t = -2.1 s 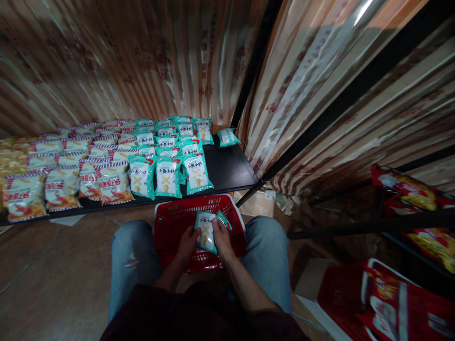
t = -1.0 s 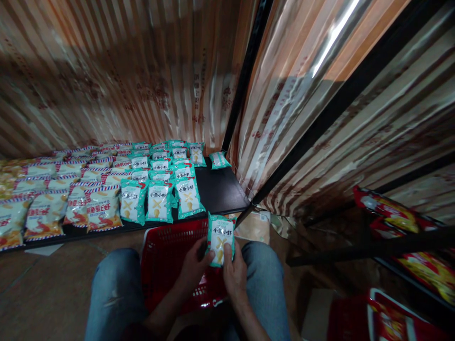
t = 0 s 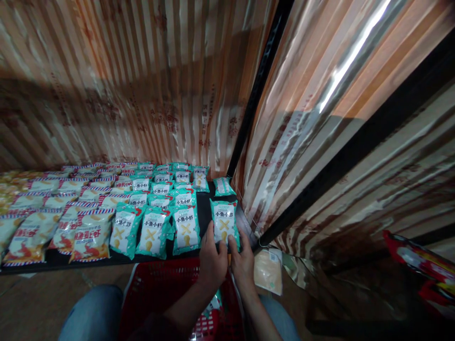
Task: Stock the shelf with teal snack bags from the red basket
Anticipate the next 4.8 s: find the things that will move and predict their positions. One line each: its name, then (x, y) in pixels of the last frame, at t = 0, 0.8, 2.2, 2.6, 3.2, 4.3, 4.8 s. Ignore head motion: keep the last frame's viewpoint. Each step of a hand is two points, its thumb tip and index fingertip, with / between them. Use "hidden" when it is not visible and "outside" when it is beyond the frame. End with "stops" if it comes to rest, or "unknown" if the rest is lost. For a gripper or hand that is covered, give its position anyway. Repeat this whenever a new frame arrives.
teal snack bag: (224, 224) (212, 199) (202, 191) (202, 191) (201, 185) (205, 189) (205, 189)
left hand: (222, 241)/(213, 222) (219, 211)/(212, 205) (219, 199)/(216, 190) (220, 200)/(215, 192) (210, 194)/(216, 186) (175, 182)/(173, 183) (162, 179)/(162, 175)
right hand: (232, 236)/(235, 228) (221, 208)/(220, 202) (208, 198)/(208, 191) (207, 200)/(207, 194) unknown

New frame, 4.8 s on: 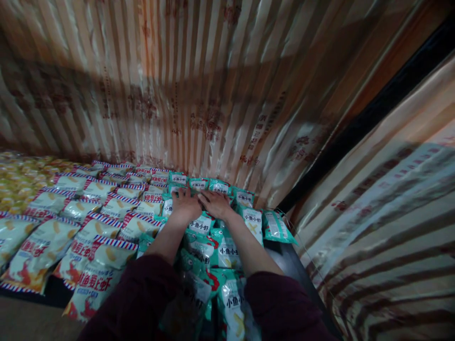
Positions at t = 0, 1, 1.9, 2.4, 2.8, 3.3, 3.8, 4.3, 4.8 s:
teal snack bag: (189, 301) (193, 286) (195, 295) stops
left hand: (199, 201)/(196, 194) (191, 207)/(189, 199) (190, 209)/(186, 199) (197, 229)/(194, 216) (201, 230)/(195, 214) (198, 225)/(195, 209) (194, 216)/(189, 202) (187, 201)/(184, 192) (185, 200)/(183, 191)
right hand: (199, 194)/(199, 194) (191, 195)/(193, 207) (190, 199)/(190, 204) (199, 220)/(198, 221) (202, 224)/(200, 221) (201, 223)/(200, 218) (198, 210)/(198, 204) (181, 177)/(183, 175) (179, 178)/(177, 173)

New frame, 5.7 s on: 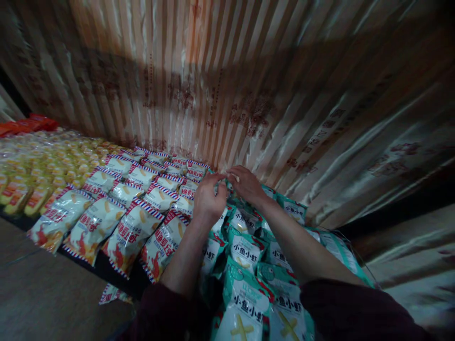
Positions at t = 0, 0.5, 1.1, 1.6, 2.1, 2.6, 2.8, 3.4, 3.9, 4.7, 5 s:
teal snack bag: (243, 313) (243, 313) (243, 313) (231, 293) (234, 299) (240, 327) (240, 327) (240, 327) (240, 327) (240, 327) (239, 318)
left hand: (220, 183)/(225, 178) (178, 252)/(185, 232) (167, 263)/(171, 240) (186, 275)/(187, 249) (204, 298)/(205, 272) (203, 287)/(205, 261) (204, 286)/(206, 261) (201, 272)/(201, 249) (204, 271)/(200, 247) (222, 335)/(232, 316) outside/(258, 339)
right hand: (228, 175)/(223, 174) (208, 249)/(197, 235) (193, 257)/(189, 232) outside/(235, 325) outside/(240, 308) (218, 217)/(217, 202) (218, 222)/(213, 209) (224, 197)/(222, 191) (225, 187)/(222, 185) (318, 305)/(300, 268) outside/(260, 309)

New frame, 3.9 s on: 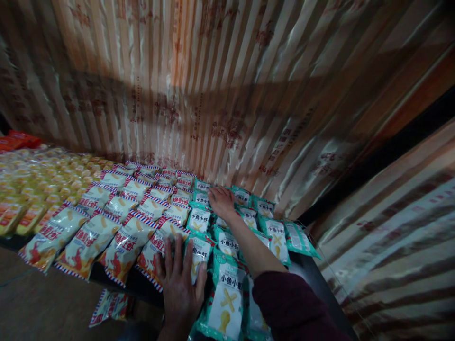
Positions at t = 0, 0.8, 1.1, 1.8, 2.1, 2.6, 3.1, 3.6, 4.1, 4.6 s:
teal snack bag: (227, 299) (227, 299) (225, 294) (229, 290) (228, 288) (230, 306) (230, 306) (230, 306) (230, 306) hidden
left hand: (197, 262)/(192, 240) (212, 304)/(218, 281) (234, 323)/(237, 298) (233, 300)/(229, 271) (231, 287)/(226, 261) (233, 249)/(227, 232) (228, 238)/(223, 227) (222, 243)/(223, 228) (230, 257)/(224, 229) (230, 254)/(225, 228)
right hand: (209, 192)/(208, 191) (276, 269)/(266, 247) (249, 317)/(240, 282) (240, 244)/(236, 232) (237, 238)/(232, 229) (234, 219)/(231, 208) (222, 213)/(221, 207) (221, 216)/(221, 209) (221, 213)/(220, 208) (217, 193)/(217, 188)

